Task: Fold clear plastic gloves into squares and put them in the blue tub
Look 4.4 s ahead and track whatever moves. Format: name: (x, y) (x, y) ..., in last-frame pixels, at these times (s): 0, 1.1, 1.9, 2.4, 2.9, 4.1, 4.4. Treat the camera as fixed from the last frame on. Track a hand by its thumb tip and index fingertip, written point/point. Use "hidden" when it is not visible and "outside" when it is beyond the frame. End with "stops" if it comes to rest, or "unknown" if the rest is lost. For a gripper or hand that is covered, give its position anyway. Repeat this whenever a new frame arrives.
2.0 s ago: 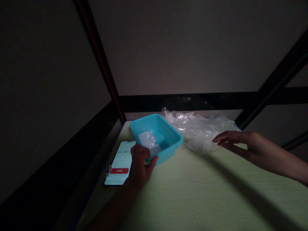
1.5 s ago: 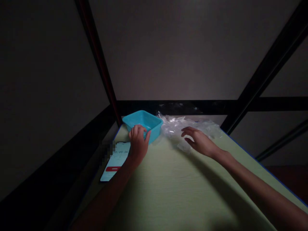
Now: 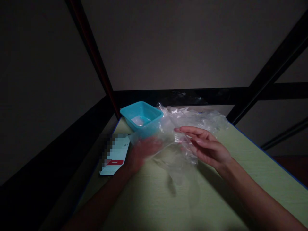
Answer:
clear plastic glove: (168, 149) (172, 172) (176, 163) (165, 172) (171, 173) (167, 169) (168, 168)
left hand: (145, 138)/(155, 141) (152, 143)/(160, 140) (150, 141)/(158, 139) (144, 163)/(133, 146) (167, 183)/(170, 157) (165, 170)/(165, 149) (164, 170)/(164, 149)
right hand: (193, 141)/(181, 131) (179, 160)/(171, 140) (193, 160)/(177, 142) (191, 146)/(187, 135) (189, 144)/(185, 144) (187, 161)/(182, 151) (186, 167)/(177, 152)

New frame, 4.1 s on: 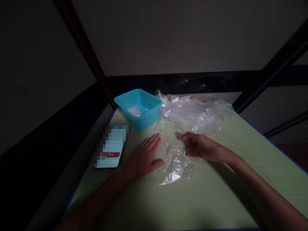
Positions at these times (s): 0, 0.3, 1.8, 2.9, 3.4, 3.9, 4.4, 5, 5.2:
clear plastic glove: (167, 160) (167, 160) (169, 162) (173, 162) (170, 162) (172, 163) (174, 162) (174, 161) (167, 161)
left hand: (164, 162)/(164, 140) (163, 162)/(163, 141) (163, 162)/(163, 141) (179, 175)/(173, 149) (176, 175)/(175, 149) (179, 176)/(174, 151) unknown
right hand: (187, 153)/(182, 143) (187, 160)/(177, 143) (206, 169)/(195, 159) (181, 147)/(170, 141) (163, 166)/(162, 142) (173, 158)/(174, 137) (180, 155)/(180, 135) (181, 150)/(181, 133) (170, 160)/(165, 142)

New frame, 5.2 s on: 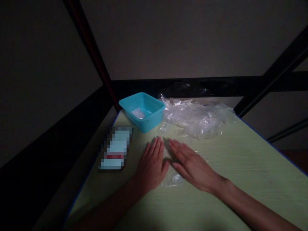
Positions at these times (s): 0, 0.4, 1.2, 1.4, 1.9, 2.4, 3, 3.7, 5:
clear plastic glove: (170, 164) (169, 164) (171, 165) (172, 164) (172, 165) (177, 167) (177, 181) (176, 192) (178, 184)
left hand: (165, 160)/(163, 143) (166, 160)/(163, 144) (168, 164)/(163, 145) (167, 163)/(162, 145) (157, 162)/(154, 145) (164, 180)/(170, 159) (169, 212)/(175, 176) (154, 199)/(160, 176) (172, 159)/(172, 144)
right hand: (173, 162)/(168, 144) (169, 169)/(165, 150) (175, 171)/(170, 152) (176, 171)/(170, 152) (178, 170)/(171, 150) (207, 144)/(196, 144) (200, 151)/(189, 149) (214, 191)/(194, 178) (184, 147)/(174, 139)

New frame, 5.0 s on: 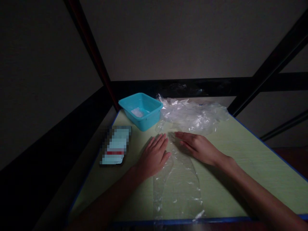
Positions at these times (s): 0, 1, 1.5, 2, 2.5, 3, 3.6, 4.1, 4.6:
clear plastic glove: (175, 176) (176, 177) (178, 178) (178, 177) (178, 178) (177, 177) (179, 179) (179, 186) (176, 183)
left hand: (170, 154)/(169, 141) (170, 161)/(168, 142) (169, 168)/(169, 145) (168, 168)/(168, 144) (166, 168)/(168, 145) (166, 168)/(167, 145) (161, 210)/(165, 162) (159, 197)/(167, 175) (152, 178)/(160, 174)
right hand: (180, 143)/(172, 136) (177, 155)/(171, 138) (180, 162)/(173, 139) (186, 167)/(177, 136) (191, 173)/(178, 137) (191, 173)/(179, 137) (207, 218)/(186, 162) outside/(182, 178) (201, 228)/(181, 189)

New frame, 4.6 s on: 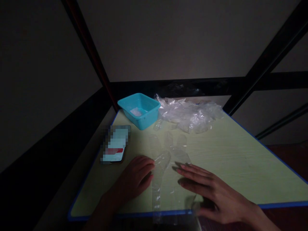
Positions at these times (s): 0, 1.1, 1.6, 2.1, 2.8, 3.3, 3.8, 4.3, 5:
clear plastic glove: (173, 176) (172, 175) (176, 174) (176, 175) (176, 177) (175, 177) (175, 176) (177, 168) (173, 149)
left hand: (150, 173)/(157, 169) (150, 173)/(158, 169) (148, 189)/(161, 171) (157, 177)/(163, 171) (158, 175)/(163, 174) (158, 175)/(162, 176) (159, 174)/(163, 176) (158, 167)/(161, 171) (158, 160)/(157, 161)
right hand: (195, 216)/(177, 182) (192, 210)/(173, 195) (200, 198)/(187, 178) (202, 198)/(188, 178) (200, 183)/(189, 172) (198, 177)/(189, 169) (199, 176)/(191, 172) (196, 164)/(190, 168) (191, 157)/(189, 161)

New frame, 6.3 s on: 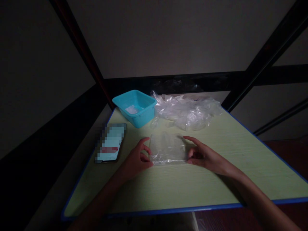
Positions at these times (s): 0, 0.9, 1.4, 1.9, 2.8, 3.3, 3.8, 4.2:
left hand: (151, 165)/(150, 141) (151, 163)/(151, 145) (157, 167)/(162, 154) (166, 188)/(170, 157) (152, 135)/(147, 129) (155, 140)/(149, 131) (157, 142)/(155, 132) (155, 142)/(150, 133)
right hand: (188, 160)/(182, 139) (185, 156)/(181, 142) (186, 153)/(182, 144) (178, 185)/(167, 156) (170, 141)/(165, 141) (169, 143)/(164, 143) (165, 139)/(158, 128) (159, 137)/(151, 128)

